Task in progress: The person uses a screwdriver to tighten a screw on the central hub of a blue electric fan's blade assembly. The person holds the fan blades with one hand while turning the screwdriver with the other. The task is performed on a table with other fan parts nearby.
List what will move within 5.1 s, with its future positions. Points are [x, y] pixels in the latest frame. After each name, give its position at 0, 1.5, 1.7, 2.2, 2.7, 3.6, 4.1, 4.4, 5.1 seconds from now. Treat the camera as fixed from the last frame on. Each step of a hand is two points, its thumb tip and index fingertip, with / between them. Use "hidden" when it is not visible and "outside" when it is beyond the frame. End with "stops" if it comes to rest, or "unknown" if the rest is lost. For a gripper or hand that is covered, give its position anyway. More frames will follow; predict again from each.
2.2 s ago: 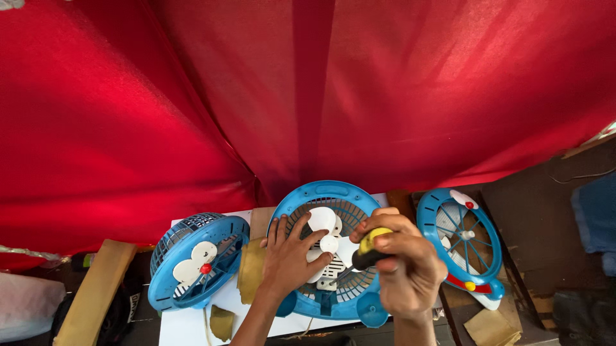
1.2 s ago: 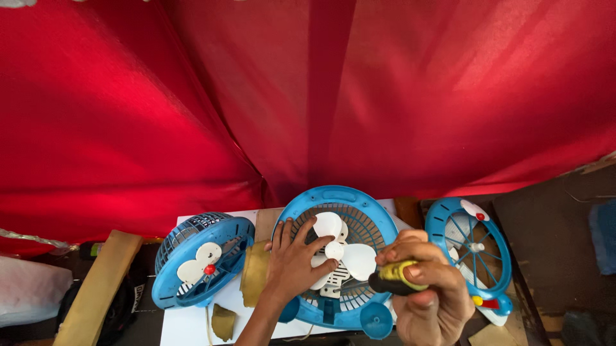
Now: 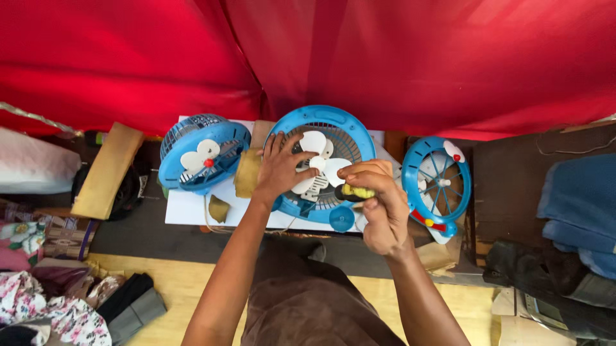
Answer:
yellow and black screwdriver: [352, 192] [337, 165] [340, 161] [339, 165] [352, 158] [332, 169] [326, 179] [330, 183] [334, 175]
white three-blade fan propeller: [317, 164] [311, 120] [311, 120] [311, 120] [311, 120] [311, 120] [310, 151] [314, 151] [311, 145]
left hand: [318, 174]/[315, 158] [333, 206]/[347, 180] [329, 181]/[351, 172] [327, 203]/[344, 177] [342, 192]/[355, 168] [325, 198]/[333, 174] [299, 192]/[304, 164] [291, 182]/[305, 163] [316, 192]/[320, 191]
right hand: [364, 196]/[351, 178] [333, 170]/[343, 155] [342, 177]/[344, 147] [332, 171]/[354, 159] [360, 160]/[365, 147] [317, 169]/[342, 164] [322, 195]/[370, 207] [357, 204]/[360, 189] [326, 190]/[369, 172]

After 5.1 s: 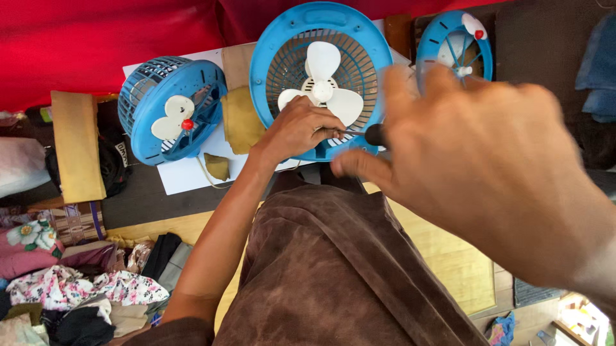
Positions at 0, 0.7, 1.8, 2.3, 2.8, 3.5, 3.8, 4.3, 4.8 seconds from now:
yellow and black screwdriver: [376, 136] hidden [400, 131] [400, 142] [396, 140] [402, 141] [396, 144] [390, 145] [395, 144]
left hand: [339, 137]/[342, 133] [336, 138]/[342, 128] [357, 135]/[364, 128] [362, 149]/[361, 135] [358, 138]/[359, 130] [360, 142]/[369, 129] [368, 144]/[365, 131] [364, 142]/[370, 134] [367, 142]/[374, 134]
right hand: [372, 161]/[427, 118] [390, 160]/[360, 123] [446, 129]/[435, 120] [433, 157]/[437, 133] [448, 139]/[429, 133] [440, 145]/[426, 129] [437, 149]/[417, 119] [440, 155]/[417, 145] [431, 154]/[434, 128]

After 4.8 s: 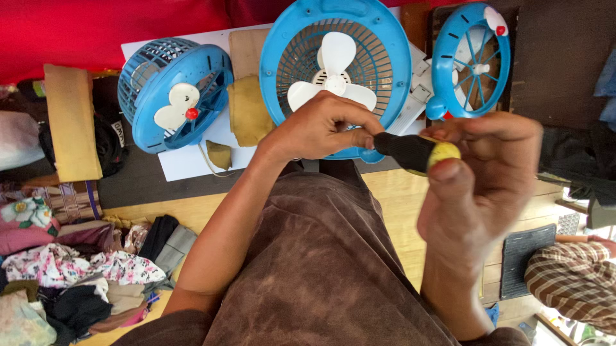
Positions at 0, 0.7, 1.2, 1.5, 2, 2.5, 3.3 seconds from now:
yellow and black screwdriver: [412, 152] [413, 162] [410, 160] [417, 148] [406, 158] [421, 154] [501, 184]
left hand: [374, 145]/[382, 136] [375, 158]/[380, 144] [375, 163]/[370, 144] [370, 159]/[391, 123] [392, 174]/[393, 130] [382, 159]/[395, 138] [322, 114]/[343, 69]
right hand: [452, 166]/[453, 137] [455, 174]/[432, 144] [421, 177]/[428, 148] [450, 152]/[450, 137] [453, 162]/[435, 149] [412, 177]/[470, 138] [480, 196]/[559, 166]

